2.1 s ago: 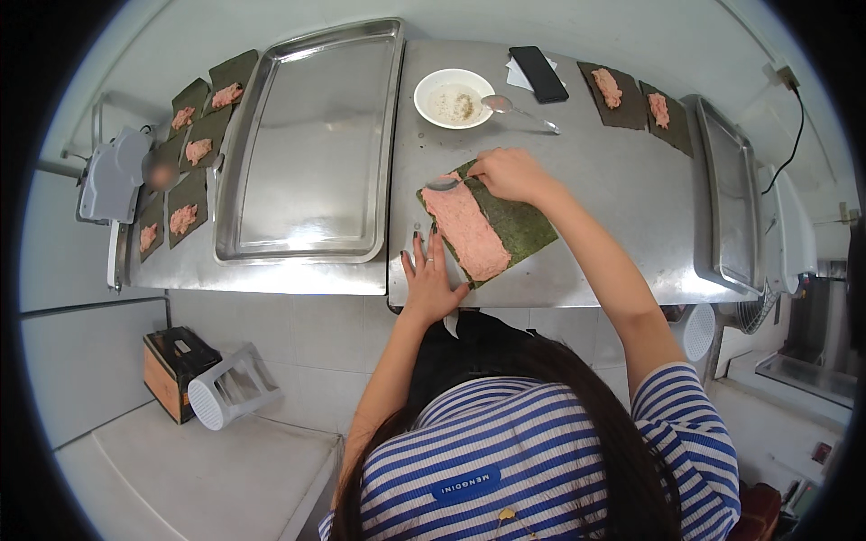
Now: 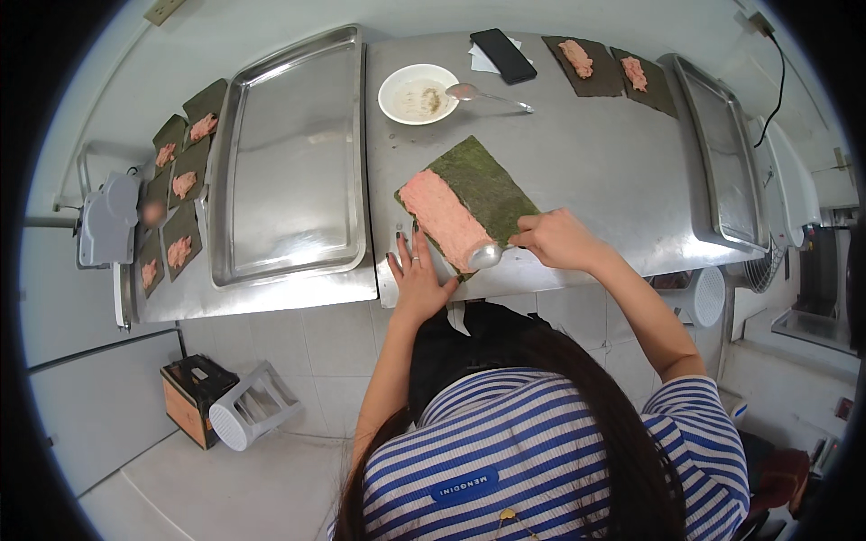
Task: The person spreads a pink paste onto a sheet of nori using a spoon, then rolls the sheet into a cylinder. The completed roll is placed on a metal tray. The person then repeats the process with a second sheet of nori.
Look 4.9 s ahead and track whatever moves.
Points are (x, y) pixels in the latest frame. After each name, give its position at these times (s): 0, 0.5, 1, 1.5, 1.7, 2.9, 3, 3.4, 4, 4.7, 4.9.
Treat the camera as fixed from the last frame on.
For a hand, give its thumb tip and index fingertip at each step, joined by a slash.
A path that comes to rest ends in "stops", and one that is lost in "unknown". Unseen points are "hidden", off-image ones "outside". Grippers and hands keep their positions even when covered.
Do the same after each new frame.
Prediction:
metal spoon: (507, 248) (529, 221) (482, 203) (449, 150) (453, 144) (503, 211) (526, 227) (479, 115) (476, 122) stops
right hand: (531, 251)/(515, 248) (550, 223)/(533, 220) (502, 197)/(486, 197) (468, 146)/(452, 147) (471, 141)/(456, 143) (522, 209)/(515, 208) (542, 216)/(534, 216) (492, 126)/(483, 126) (481, 288)/(473, 279) (479, 277)/(476, 267) (475, 278)/(472, 267)

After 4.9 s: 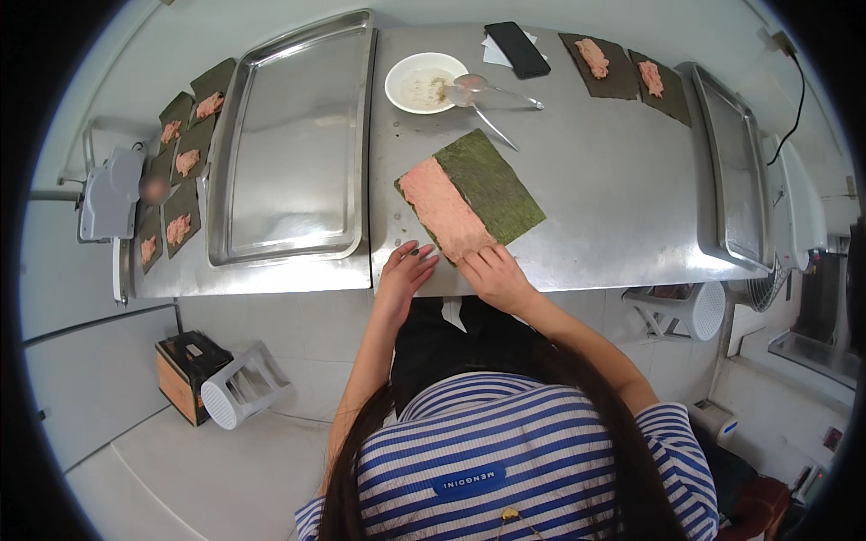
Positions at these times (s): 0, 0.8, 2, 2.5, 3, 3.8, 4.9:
nori sheet with pink paste: (470, 199) (474, 188) (482, 185) (484, 183) (481, 203) (469, 213) (471, 208)
left hand: (416, 253)/(416, 242) (433, 215)/(421, 201) (439, 211)/(454, 189) (446, 204)/(462, 186) (440, 223)/(451, 209) (425, 247)/(429, 229) (433, 242)/(436, 216)
right hand: (471, 278)/(469, 267) (493, 253)/(499, 248) (471, 242)/(474, 214) (472, 225)/(475, 201) (476, 236)/(475, 223) (513, 249)/(510, 239) (479, 240)/(470, 221)

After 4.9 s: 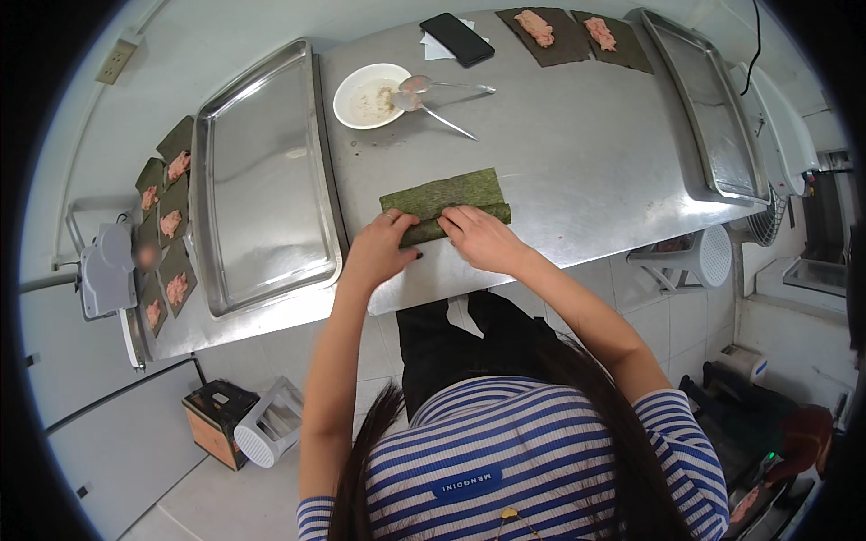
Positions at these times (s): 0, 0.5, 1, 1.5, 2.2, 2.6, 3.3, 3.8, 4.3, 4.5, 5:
left hand: (414, 249)/(411, 223) (414, 244)/(413, 228) (413, 240)/(411, 222) (415, 239)/(414, 223) (420, 234)/(417, 210) (417, 231)/(417, 211) (423, 231)/(421, 208) (433, 229)/(432, 211) (418, 238)/(419, 220) (416, 238)/(413, 214) (418, 233)/(414, 214)
right hand: (459, 238)/(446, 221) (486, 226)/(479, 217) (452, 231)/(444, 222) (480, 223)/(475, 215) (454, 225)/(447, 211) (475, 212)/(473, 194) (493, 205)/(491, 186) (473, 217)/(468, 209) (496, 215)/(491, 206) (492, 218)/(482, 202) (458, 219)/(449, 206)

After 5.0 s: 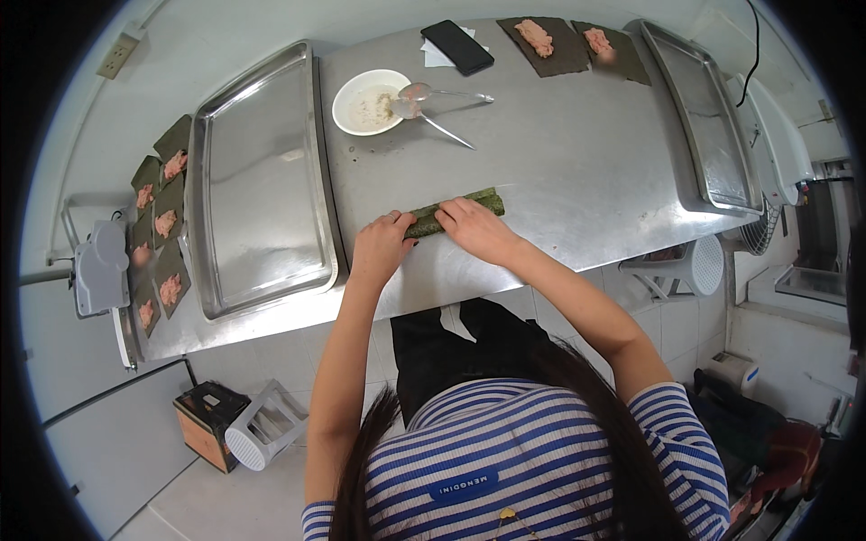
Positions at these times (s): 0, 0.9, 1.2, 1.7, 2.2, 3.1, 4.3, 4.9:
nori sheet with pink paste: (441, 218) (441, 215) (441, 217) (447, 222) (442, 227) (414, 217) hidden hidden
left hand: (414, 241)/(410, 222) (408, 234)/(410, 212) (410, 236)/(410, 220) (410, 239)/(414, 221) (409, 266)/(400, 238) (415, 241)/(405, 214) unknown
right hand: (454, 228)/(446, 214) (445, 230)/(438, 215) (447, 227)/(441, 214) (485, 224)/(478, 212) (451, 239)/(444, 220) (383, 131)/(387, 110) (437, 216)/(416, 206) (401, 154)/(381, 136)

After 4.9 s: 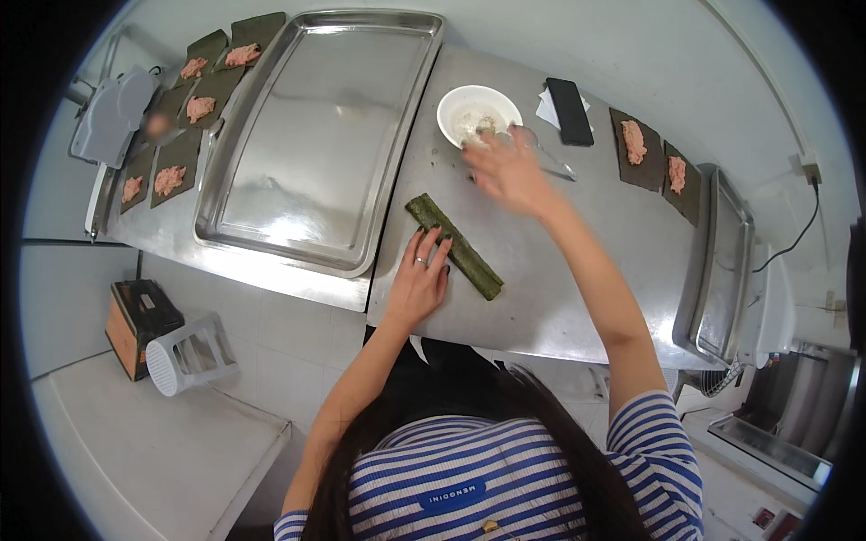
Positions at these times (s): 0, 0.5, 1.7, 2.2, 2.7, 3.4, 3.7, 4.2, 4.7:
nori sheet with pink paste: hidden (455, 246) (456, 249) (455, 246) (464, 261) (467, 259) (466, 258) (473, 263) (465, 258)
right hand: (477, 182)/(467, 153) (497, 198)/(490, 173) (526, 313)/(503, 288) (468, 278)/(467, 250) (463, 273)/(464, 255) (473, 275)/(474, 253) (481, 274)/(482, 256) (494, 278)/(506, 255) (532, 188)/(527, 179)

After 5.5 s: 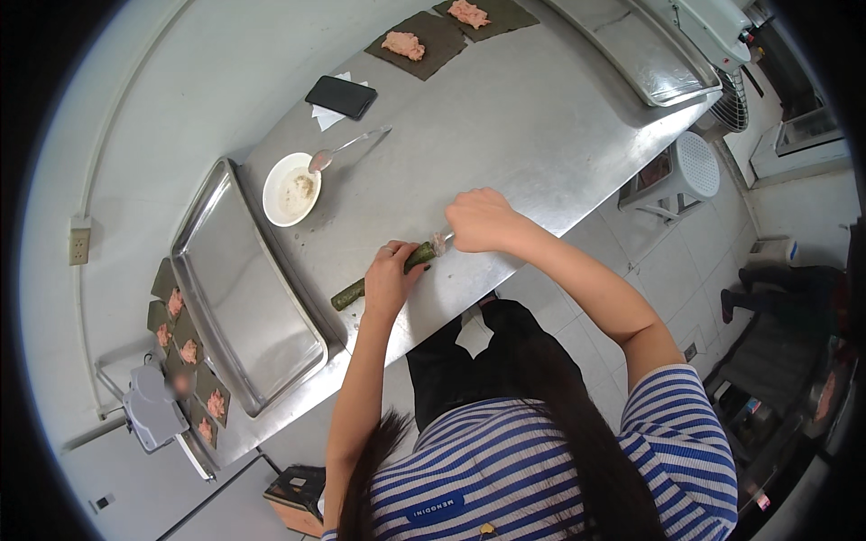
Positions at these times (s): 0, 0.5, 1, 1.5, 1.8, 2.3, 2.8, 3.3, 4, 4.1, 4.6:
metal spoon: (451, 237) (438, 238) (371, 210) (306, 312) (312, 302) (303, 311) (340, 192) (336, 198) stops
nori sheet with pink paste: (387, 275) (385, 276) (388, 273) (403, 259) (403, 259) (402, 260) (391, 269) (383, 274) (407, 296) (415, 307) (440, 322)
left hand: (422, 265)/(415, 247) (429, 260)/(422, 245) (427, 265)/(416, 243) (427, 261)/(407, 247) (421, 264)/(398, 251) (420, 264)/(397, 252) (376, 294)/(356, 275) (363, 297)/(356, 283) (394, 335)/(381, 320) (399, 352)/(387, 343) (442, 364)/(430, 349)
right hand: (464, 236)/(469, 231) (453, 233)/(455, 227) (406, 189)/(405, 192) (313, 279)/(316, 273) (317, 281)/(320, 277) (309, 289)/(312, 284) (367, 183)/(352, 182) (386, 274)/(372, 259) (419, 292)/(404, 294) (429, 303)/(412, 306) (449, 320)/(432, 325)

